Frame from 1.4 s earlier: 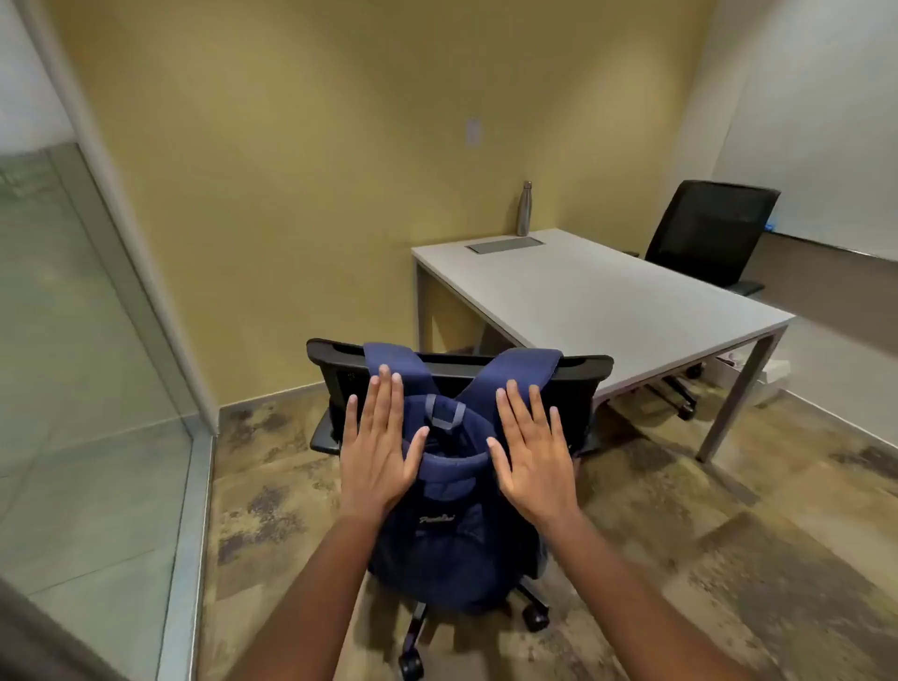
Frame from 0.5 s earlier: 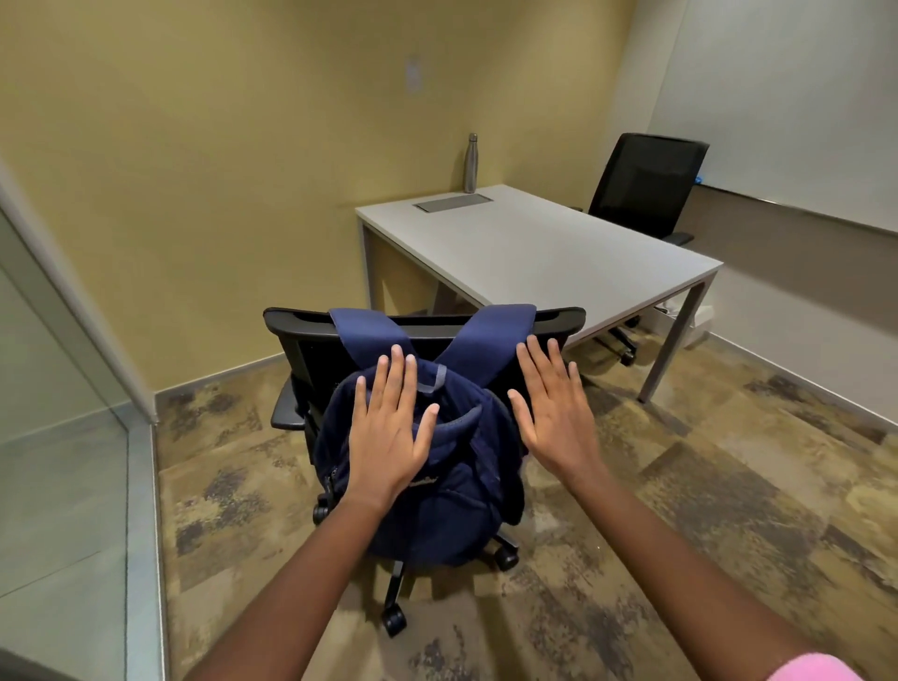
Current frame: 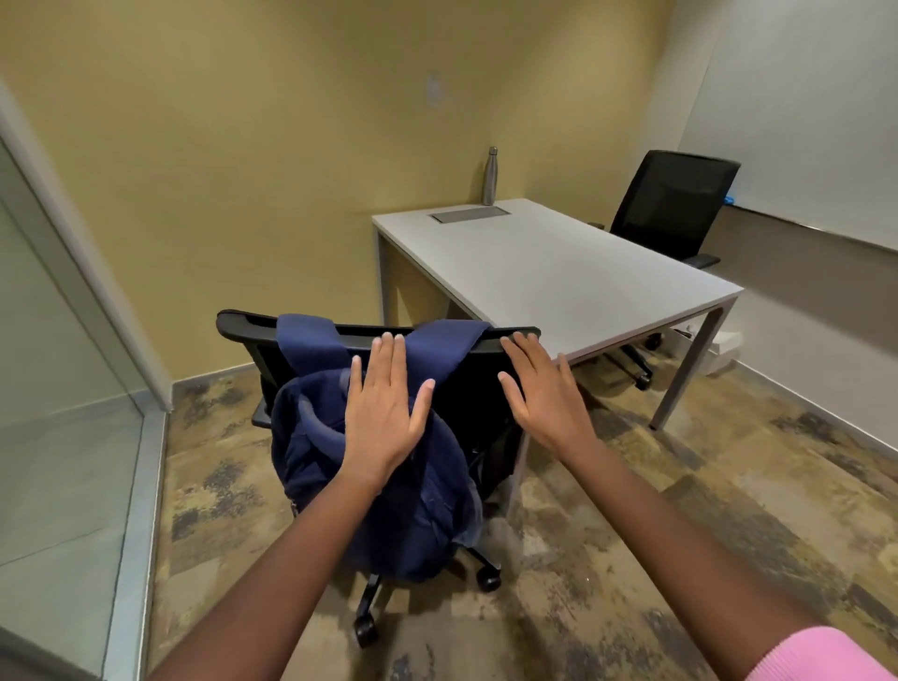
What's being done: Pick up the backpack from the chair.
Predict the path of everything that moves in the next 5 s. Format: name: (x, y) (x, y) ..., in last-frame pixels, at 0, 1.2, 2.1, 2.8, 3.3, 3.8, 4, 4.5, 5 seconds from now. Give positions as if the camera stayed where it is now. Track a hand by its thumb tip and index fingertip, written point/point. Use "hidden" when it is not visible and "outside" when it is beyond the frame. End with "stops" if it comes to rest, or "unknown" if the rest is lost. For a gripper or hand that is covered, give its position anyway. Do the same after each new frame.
navy blue backpack: (379, 475) (375, 474) (389, 474) (373, 488) (348, 498) (356, 484) (348, 489) stops
left hand: (427, 381)/(397, 336) (489, 332)/(484, 299) (506, 328)/(507, 301) (488, 362)/(503, 324) (423, 429)/(418, 368) (317, 502)/(322, 477) (338, 486)/(339, 471) (341, 477)/(340, 468) (332, 331)/(344, 327)
right hand: (504, 371)/(508, 334) (514, 315)/(495, 323) (530, 307)/(534, 330) (508, 395)/(521, 332) (513, 400)/(506, 356) (467, 439)/(476, 391) (371, 499)/(407, 410) (376, 460)/(393, 439) (373, 462)/(389, 435)

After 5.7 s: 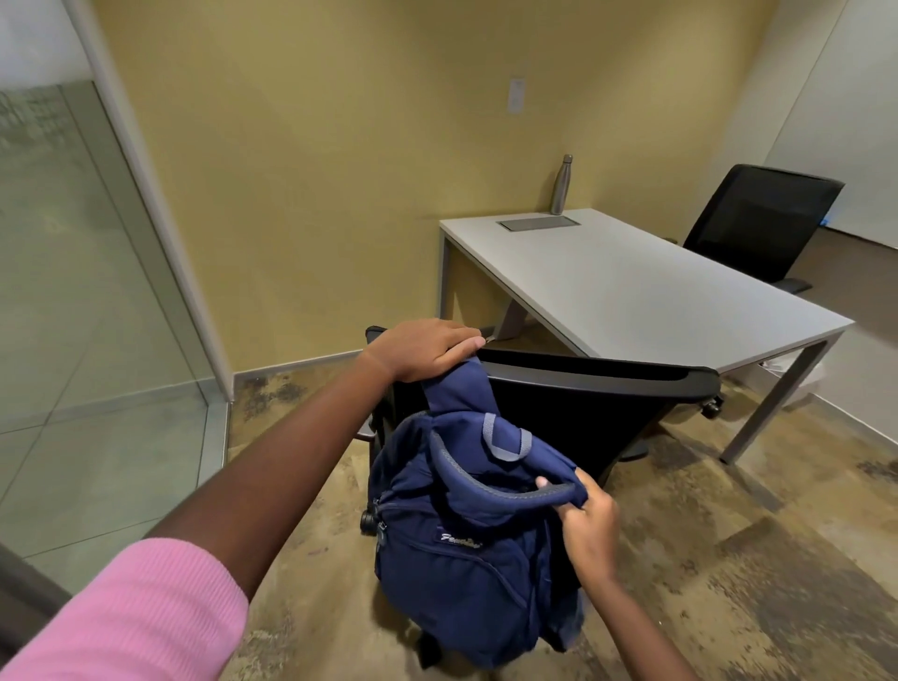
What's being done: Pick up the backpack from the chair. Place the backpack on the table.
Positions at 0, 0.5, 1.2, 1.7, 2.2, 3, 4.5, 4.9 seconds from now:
navy blue backpack: (470, 534) (469, 532) (440, 541) (410, 561) (322, 527) (199, 425) (282, 236) (328, 210)
left hand: (478, 338)/(466, 358) (434, 308)/(423, 325) (330, 383)/(362, 395) (345, 517)/(295, 481) (219, 487)/(222, 464) (107, 388)/(119, 360) (229, 215)/(232, 208) (287, 191)/(289, 186)
right hand: (541, 483)/(546, 473) (544, 465)/(537, 443) (492, 440)/(479, 413) (449, 431)/(437, 398) (382, 384)/(382, 358) (285, 376)/(325, 344) (325, 220)/(338, 214) (368, 202)/(374, 195)

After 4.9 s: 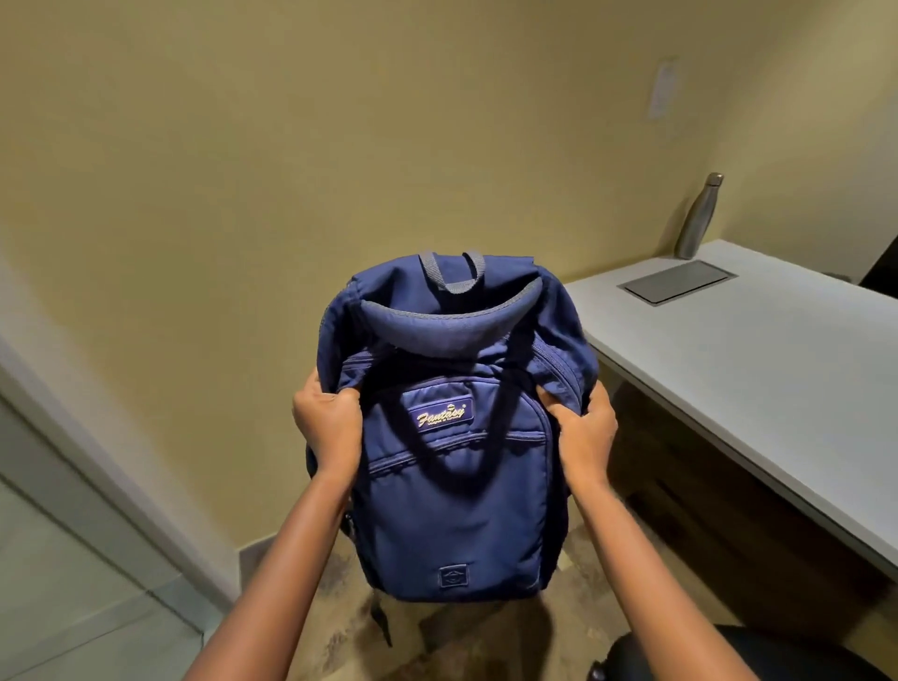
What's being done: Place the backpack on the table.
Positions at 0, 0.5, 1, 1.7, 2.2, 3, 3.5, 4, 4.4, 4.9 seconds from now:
navy blue backpack: (452, 433) (509, 311) (580, 228) (594, 206) (590, 221) stops
left hand: (342, 393)/(347, 377) (435, 268)/(441, 255) (522, 174)/(526, 168) (561, 162)/(559, 147) (560, 176)/(563, 167) (585, 295)/(577, 268) (583, 299)/(576, 273) (555, 310)/(540, 301) (523, 336)/(513, 311) (500, 381)/(484, 352)
right hand: (546, 396)/(558, 378) (581, 274)/(594, 267) (649, 173)/(655, 170) (640, 150)/(642, 155) (633, 173)/(633, 180) (621, 283)/(641, 286) (618, 286)/(635, 290) (586, 319)/(603, 314) (555, 340)/(573, 329) (535, 392)/(554, 375)

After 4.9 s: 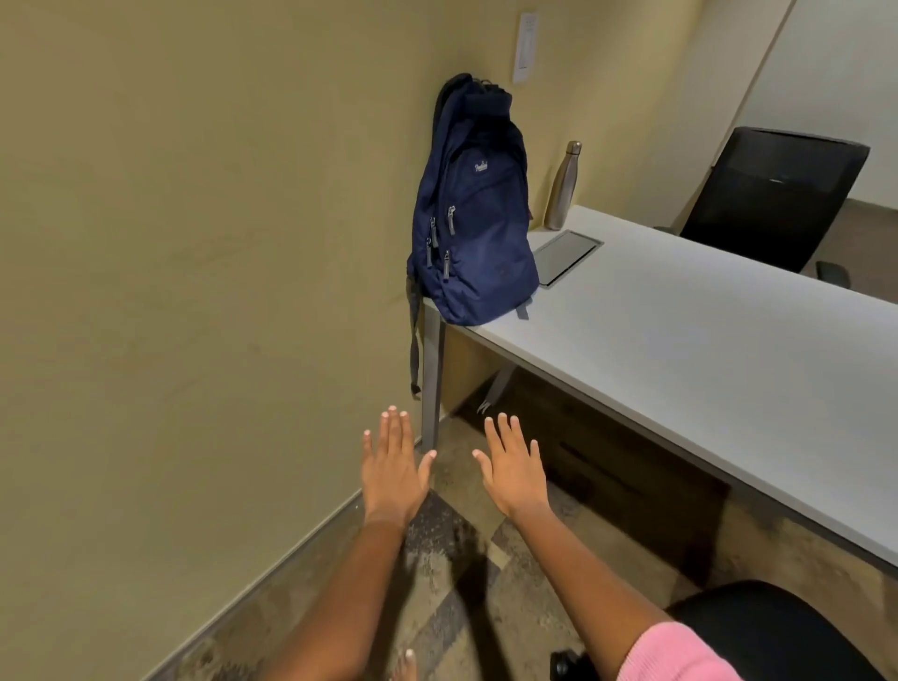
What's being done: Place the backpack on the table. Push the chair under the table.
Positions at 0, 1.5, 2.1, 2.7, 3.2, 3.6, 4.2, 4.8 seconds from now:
left hand: (433, 447)/(401, 408) outside unknown
right hand: (477, 447)/(491, 415) outside outside unknown

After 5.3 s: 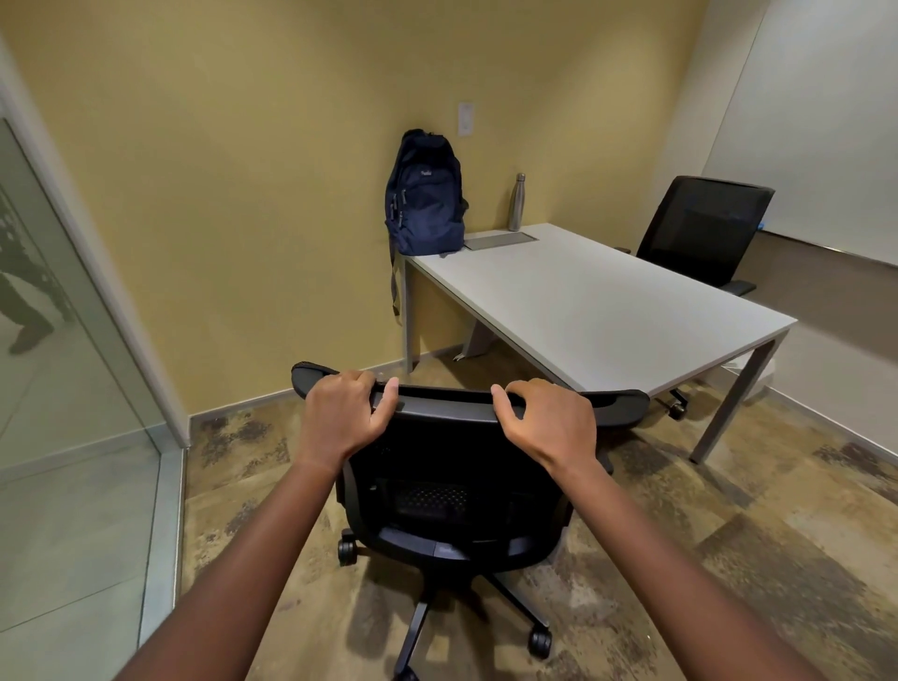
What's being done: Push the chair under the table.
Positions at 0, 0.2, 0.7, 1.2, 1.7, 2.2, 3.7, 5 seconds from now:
black office chair: (452, 484) (452, 490) (452, 506) (448, 490) (452, 475) (434, 441) (388, 350) (354, 329)
left hand: (394, 379)/(366, 400) (391, 387)/(361, 415) (397, 396)/(366, 429) (424, 387)/(386, 402) (430, 372)/(379, 394) (412, 328)/(373, 351) (328, 232)/(336, 247) (308, 222)/(312, 239)
right hand: (495, 384)/(504, 388) (498, 390)/(503, 393) (510, 406)/(507, 411) (498, 387)/(497, 389) (508, 366)/(503, 372) (471, 331)/(472, 336) (358, 254)/(390, 257) (334, 237)/(369, 269)

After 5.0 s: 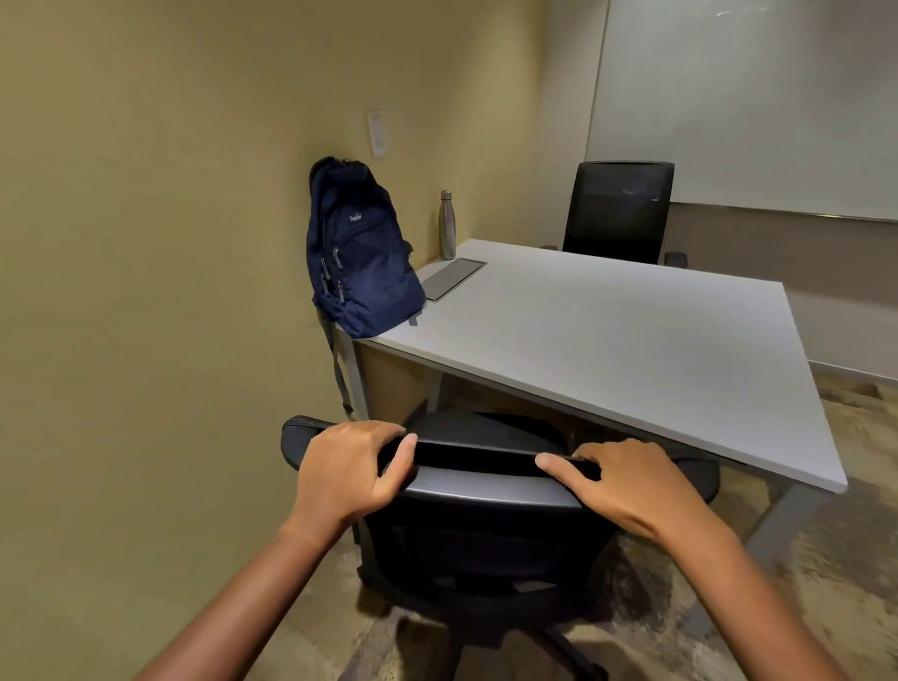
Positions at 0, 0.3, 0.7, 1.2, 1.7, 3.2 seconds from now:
black office chair: (488, 555) (463, 547) (459, 495) (493, 424) (512, 388) (511, 366)
left hand: (410, 431)/(402, 452) (381, 414)/(389, 424) (390, 370)/(404, 374) (446, 321)/(452, 333) (481, 296)/(482, 310) (491, 326)/(480, 290)
right hand: (546, 462)/(564, 469) (519, 474)/(541, 450) (496, 424)/(531, 406) (536, 354)/(559, 361) (571, 319)/(583, 332) (598, 334)/(621, 313)

